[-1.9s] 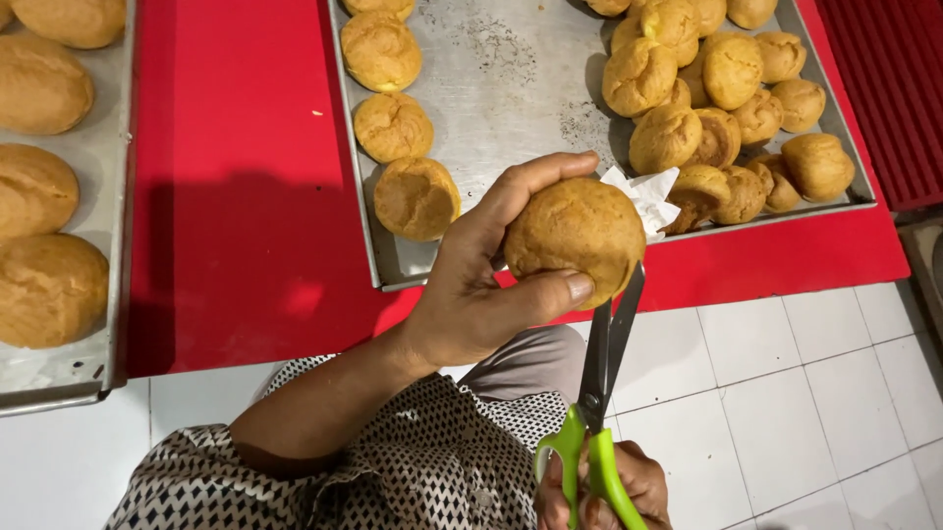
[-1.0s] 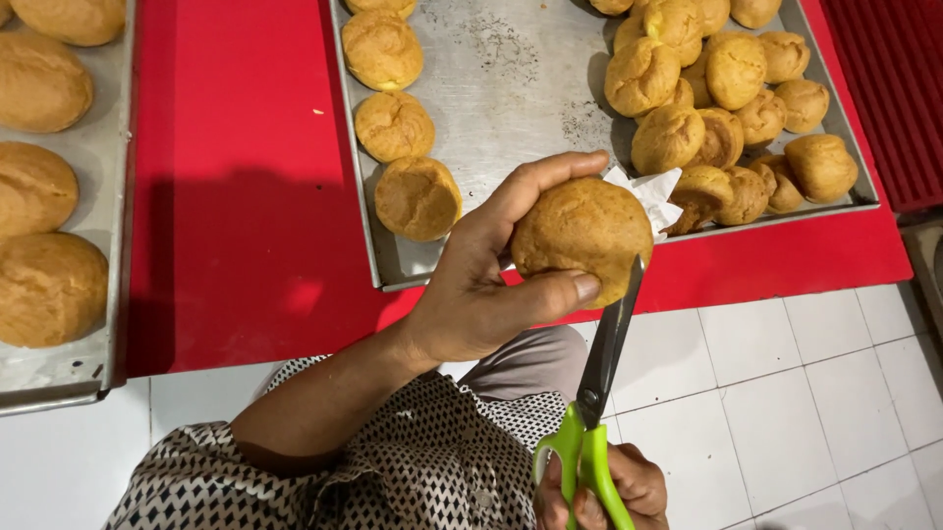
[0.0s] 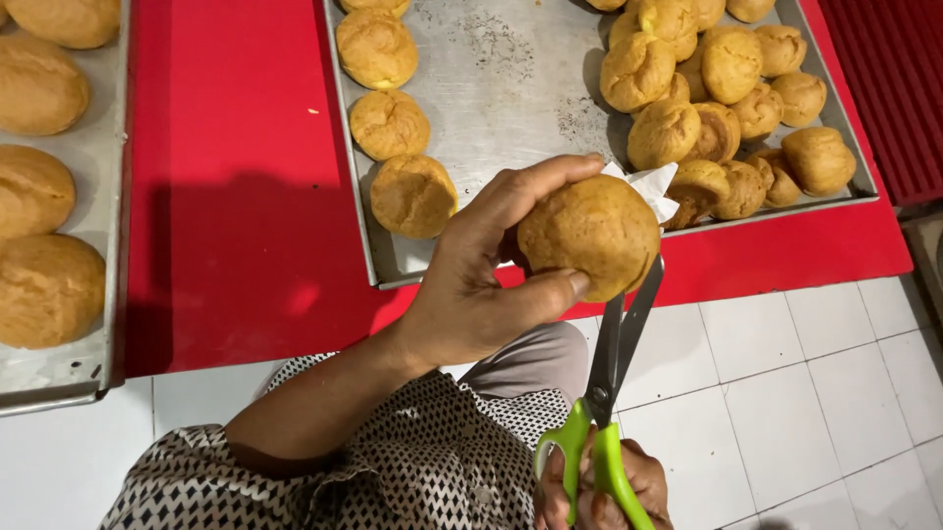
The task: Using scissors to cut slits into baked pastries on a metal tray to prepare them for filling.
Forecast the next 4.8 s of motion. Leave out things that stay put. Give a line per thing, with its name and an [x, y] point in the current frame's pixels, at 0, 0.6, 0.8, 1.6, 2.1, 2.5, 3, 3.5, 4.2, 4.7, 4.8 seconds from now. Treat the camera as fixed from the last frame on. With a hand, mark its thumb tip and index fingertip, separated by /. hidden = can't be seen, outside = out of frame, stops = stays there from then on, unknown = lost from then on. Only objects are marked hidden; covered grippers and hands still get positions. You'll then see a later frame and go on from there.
green-handled scissors: [598, 403] [593, 397] [588, 398] [569, 402] [573, 399] [589, 394] [591, 396] [585, 403] [579, 397] [580, 406] [577, 406]
small golden pastry puff: [589, 237] [590, 238] [581, 241] [539, 231] [551, 249] [561, 233] [574, 257] [577, 268] [569, 249] [560, 249] [557, 248]
left hand: [574, 281]/[590, 169] [583, 280]/[592, 163] [589, 245]/[590, 175] [558, 210]/[572, 176] [580, 234]/[580, 207] [559, 233]/[590, 166] [561, 301]/[608, 182] [563, 309]/[614, 211] [575, 252]/[579, 185] [566, 281]/[587, 181] [565, 285]/[589, 179]
right hand: [608, 503]/[576, 469] [574, 483]/[553, 474] [579, 494]/[560, 479] [580, 503]/[534, 469] [584, 500]/[548, 465] [597, 492]/[567, 482] [597, 497]/[563, 465] [589, 506]/[557, 470] [563, 486]/[555, 486] [579, 502]/[551, 481] [576, 500]/[547, 475]

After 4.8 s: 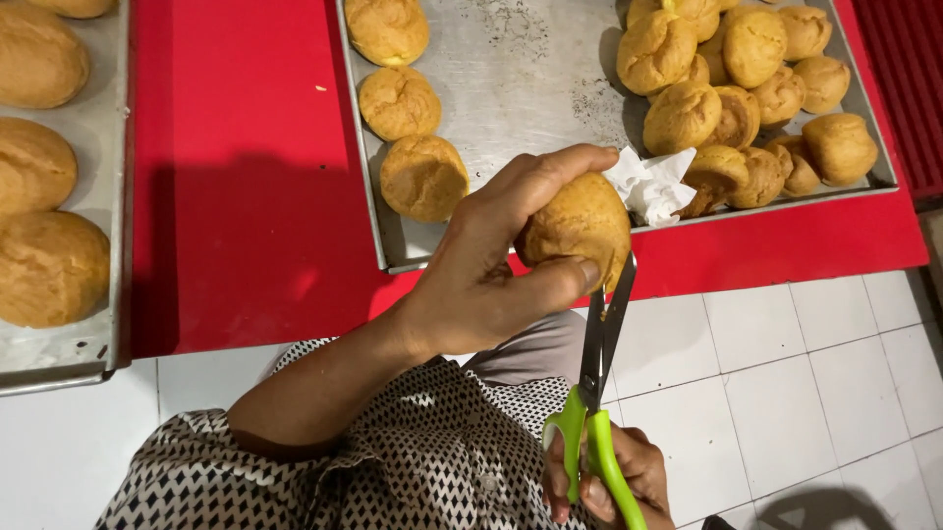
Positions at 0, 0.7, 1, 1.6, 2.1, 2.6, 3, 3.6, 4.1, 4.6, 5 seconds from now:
green-handled scissors: [588, 395] [588, 388] [588, 391] [591, 407] [592, 403] [592, 400] [593, 397] [593, 398] [589, 398] [595, 399] [612, 378]
small golden pastry puff: [576, 233] [598, 229] [592, 232] [636, 276] [671, 312] [678, 329] [614, 265] [603, 259] [601, 257] [609, 267] [586, 258]
left hand: [583, 271]/[611, 160] [593, 250]/[570, 161] [598, 269]/[580, 181] [625, 359]/[588, 195] [645, 373]/[639, 267] [644, 370]/[644, 300] [628, 306]/[619, 208] [616, 285]/[609, 208] [610, 290]/[609, 206] [614, 305]/[636, 202] [568, 319]/[617, 225]
right hand: [587, 488]/[556, 463] [571, 470]/[557, 468] [586, 485]/[552, 449] [561, 461]/[557, 437] unknown

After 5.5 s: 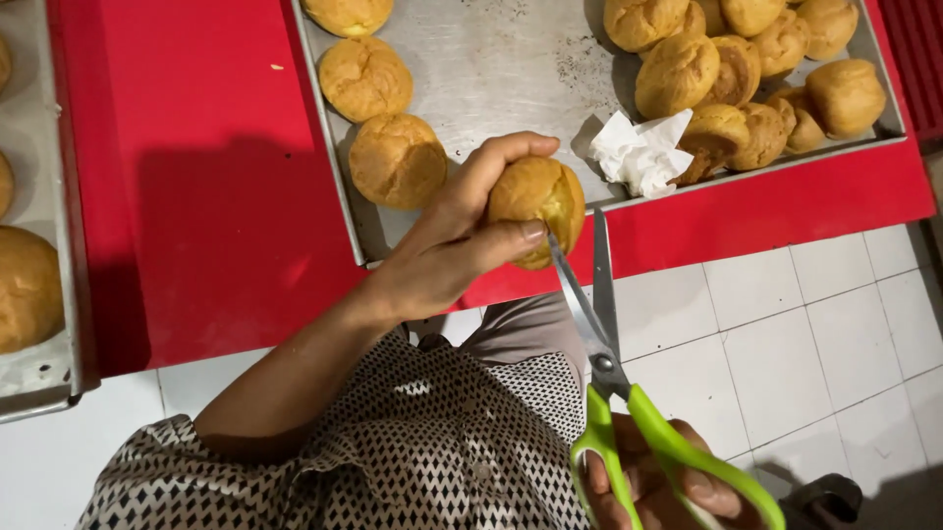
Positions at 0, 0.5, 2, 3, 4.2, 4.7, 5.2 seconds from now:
green-handled scissors: [606, 371] [574, 370] [564, 356] [650, 294] [759, 194] [772, 215] [763, 212]
small golden pastry puff: [536, 211] [526, 183] [544, 196] [433, 226] [511, 175] stops
left hand: [536, 231]/[554, 152] [522, 218]/[529, 130] [539, 248]/[537, 146] [439, 268]/[442, 189] [569, 127]/[534, 64] unknown
right hand: [693, 480]/[654, 448] [608, 478]/[566, 457] [572, 441]/[562, 449] [647, 383]/[623, 360] [694, 236]/[691, 220] [704, 243]/[690, 232] [697, 243]/[683, 235]

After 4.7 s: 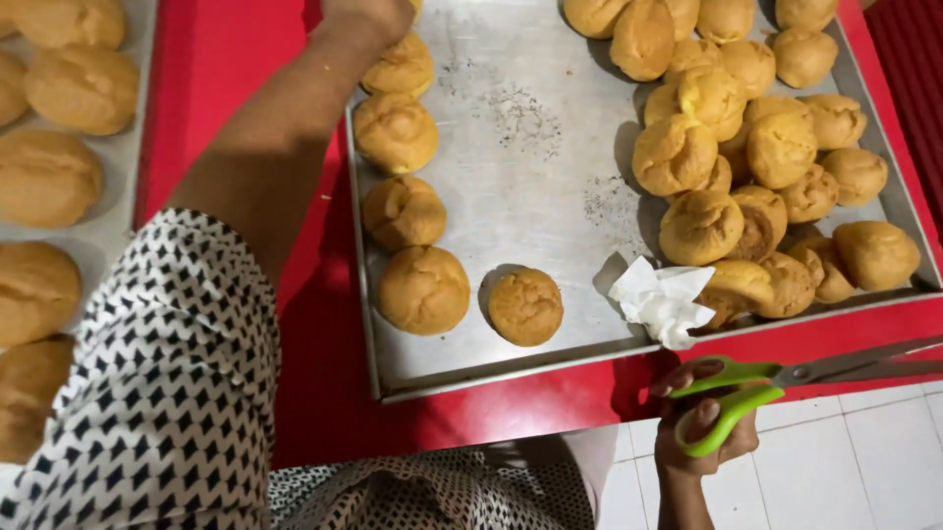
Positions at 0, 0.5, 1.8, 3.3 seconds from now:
green-handled scissors: [788, 377] [778, 370] [772, 350] [766, 338]
small golden pastry puff: [525, 306] [525, 306] [525, 306] [486, 322]
round golden pastry puff: [402, 212] [402, 212] [411, 214] [384, 188]
right hand: [714, 397]/[702, 372] [708, 394]/[695, 374] [699, 372]/[698, 370] [699, 364]/[697, 349]

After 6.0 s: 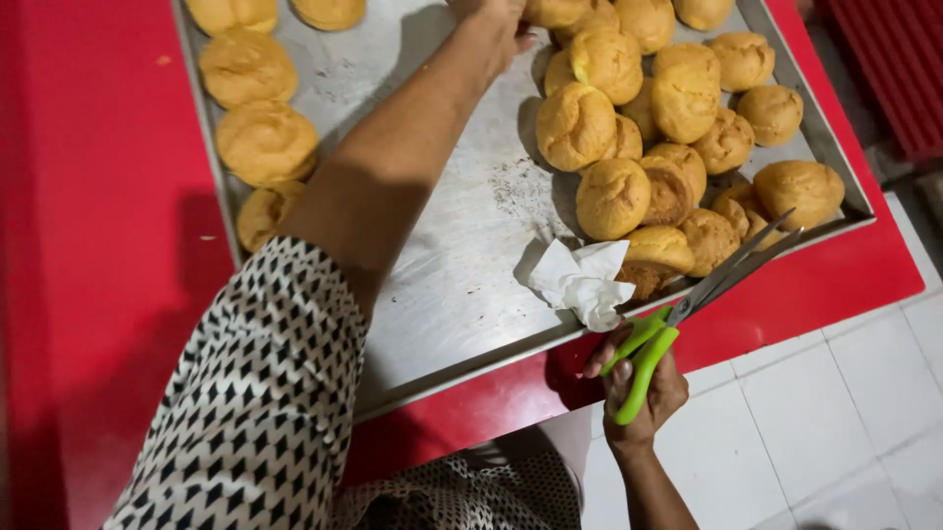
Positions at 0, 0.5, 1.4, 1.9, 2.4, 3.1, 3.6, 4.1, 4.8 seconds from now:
green-handled scissors: [675, 315] [671, 325] outside outside outside outside outside stops
large golden pastry puff: [554, 9] [524, 115] [372, 364] [308, 447] [298, 470] outside outside outside outside
left hand: outside [488, 135]/[487, 87] [296, 311]/[322, 295] [231, 391]/[269, 364] [232, 413]/[244, 399] outside/[287, 484] outside/[314, 463] [310, 485]/[347, 496] [303, 521]/[368, 453]
right hand: [623, 360]/[624, 337] [624, 380]/[611, 361] outside outside outside outside outside outside outside

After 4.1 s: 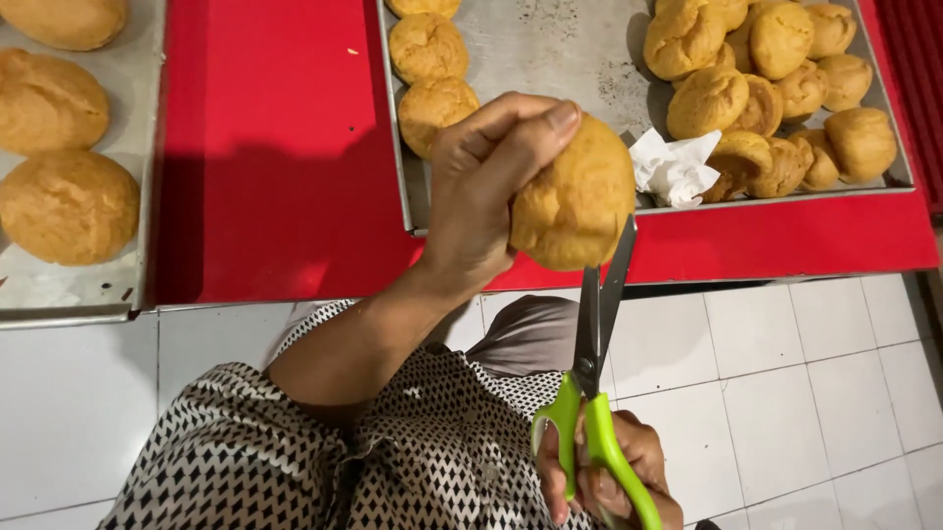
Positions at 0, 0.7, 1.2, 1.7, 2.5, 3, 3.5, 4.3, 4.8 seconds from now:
green-handled scissors: [586, 374] [587, 373] [589, 370] [593, 370] [592, 383] [611, 384] [610, 380] [599, 380] [597, 378]
large golden pastry puff: [575, 191] [582, 213] [598, 194] [602, 194] [601, 188] [623, 232] [614, 224] [603, 231] [607, 207]
left hand: [562, 122]/[568, 159] [567, 132]/[592, 127] [604, 162]/[596, 120] [632, 200]/[614, 106] [618, 244]/[615, 97] [629, 316]/[655, 127] [605, 274]/[657, 145] [561, 297]/[655, 148] [620, 268]/[617, 131]
right hand: [596, 487]/[569, 452] [577, 463]/[550, 460] [584, 467]/[559, 444] [576, 463]/[549, 448] [593, 488]/[567, 439] [621, 502]/[581, 468] [622, 500]/[576, 449] [588, 480]/[559, 465] [590, 475]/[569, 457]

